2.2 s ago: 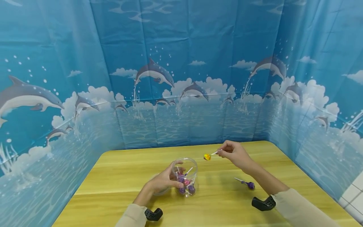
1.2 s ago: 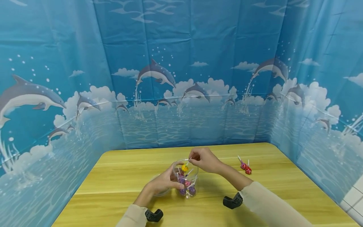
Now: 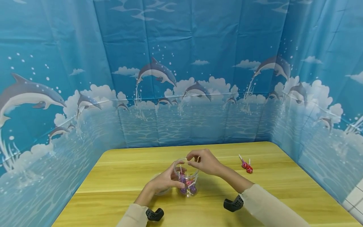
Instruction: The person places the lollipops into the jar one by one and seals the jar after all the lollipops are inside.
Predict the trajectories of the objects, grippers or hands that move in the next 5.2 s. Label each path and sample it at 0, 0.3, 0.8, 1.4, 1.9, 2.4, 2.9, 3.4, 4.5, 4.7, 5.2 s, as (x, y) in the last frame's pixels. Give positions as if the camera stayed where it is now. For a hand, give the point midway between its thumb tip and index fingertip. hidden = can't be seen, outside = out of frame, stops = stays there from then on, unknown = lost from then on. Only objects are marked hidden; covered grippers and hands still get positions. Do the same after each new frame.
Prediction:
purple lollipop: (252, 186) (252, 186) (252, 186) (252, 186) (252, 186) (251, 187) (251, 187) (240, 174) (219, 158) (216, 155) (203, 151)
right hand: (192, 162) (197, 160) (206, 160) (221, 162) (236, 171) (245, 183) (242, 179) (242, 165) (230, 154) (228, 151) (216, 148)

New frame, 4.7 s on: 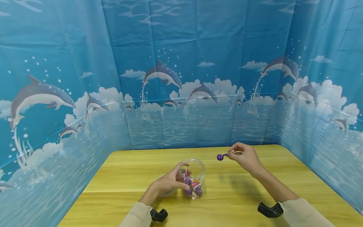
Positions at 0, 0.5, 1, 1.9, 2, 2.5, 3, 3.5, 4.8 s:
purple lollipop: (221, 157) (208, 152) (196, 159) (192, 174) stops
right hand: (233, 153) (221, 149) (209, 154) (194, 163) (194, 163) (200, 161) (212, 159) (230, 156) (261, 161)

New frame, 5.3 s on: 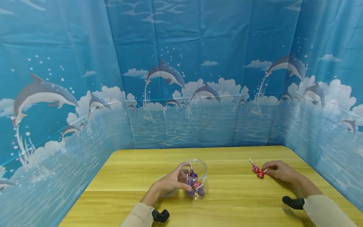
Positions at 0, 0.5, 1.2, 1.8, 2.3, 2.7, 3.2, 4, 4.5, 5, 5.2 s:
red lollipop: (261, 174) (262, 174) (253, 160) (226, 154) (208, 158) (197, 165) (190, 178) (193, 188) stops
right hand: (269, 171) (275, 173) (265, 160) (239, 154) (221, 157) (209, 162) (199, 173) (193, 178) (193, 165) (206, 154) (214, 150)

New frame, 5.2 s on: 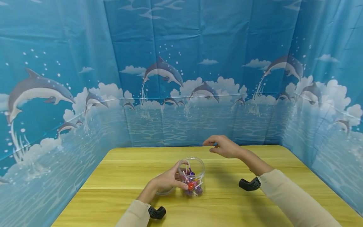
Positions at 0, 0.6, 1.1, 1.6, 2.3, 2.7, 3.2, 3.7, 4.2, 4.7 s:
pink lollipop: (252, 168) (252, 168) (252, 168) (252, 168) (248, 166) (244, 165) (240, 160) (236, 157) (225, 155) (213, 155)
right hand: (212, 148) (231, 144) (244, 150) (252, 159) (253, 163) (253, 164) (252, 161) (247, 157) (237, 154) (225, 153)

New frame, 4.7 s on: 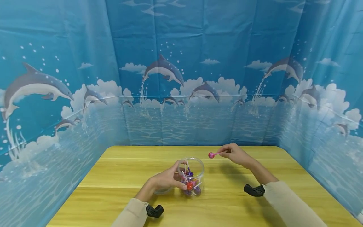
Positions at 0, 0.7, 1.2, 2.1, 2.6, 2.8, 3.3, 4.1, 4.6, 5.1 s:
pink lollipop: (212, 155) (203, 155) (194, 161) (182, 172) (183, 178) stops
left hand: (193, 174) (193, 173) (193, 173) (191, 171) (191, 171) (193, 173) (192, 173) (188, 172) (169, 171) (166, 181)
right hand: (224, 154) (214, 154) (206, 158) (192, 169) (191, 164) (194, 162) (196, 170) stops

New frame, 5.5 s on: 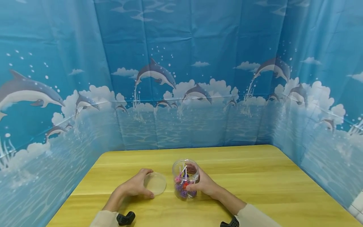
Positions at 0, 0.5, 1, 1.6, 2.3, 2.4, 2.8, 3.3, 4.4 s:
clear plastic jar lid: (155, 183) (158, 180) (160, 173) (168, 162) (182, 163) (184, 166) (188, 170) stops
left hand: (160, 182) (163, 178) (167, 170) (176, 156) (192, 161) (195, 163) (202, 169) (202, 171) (192, 166)

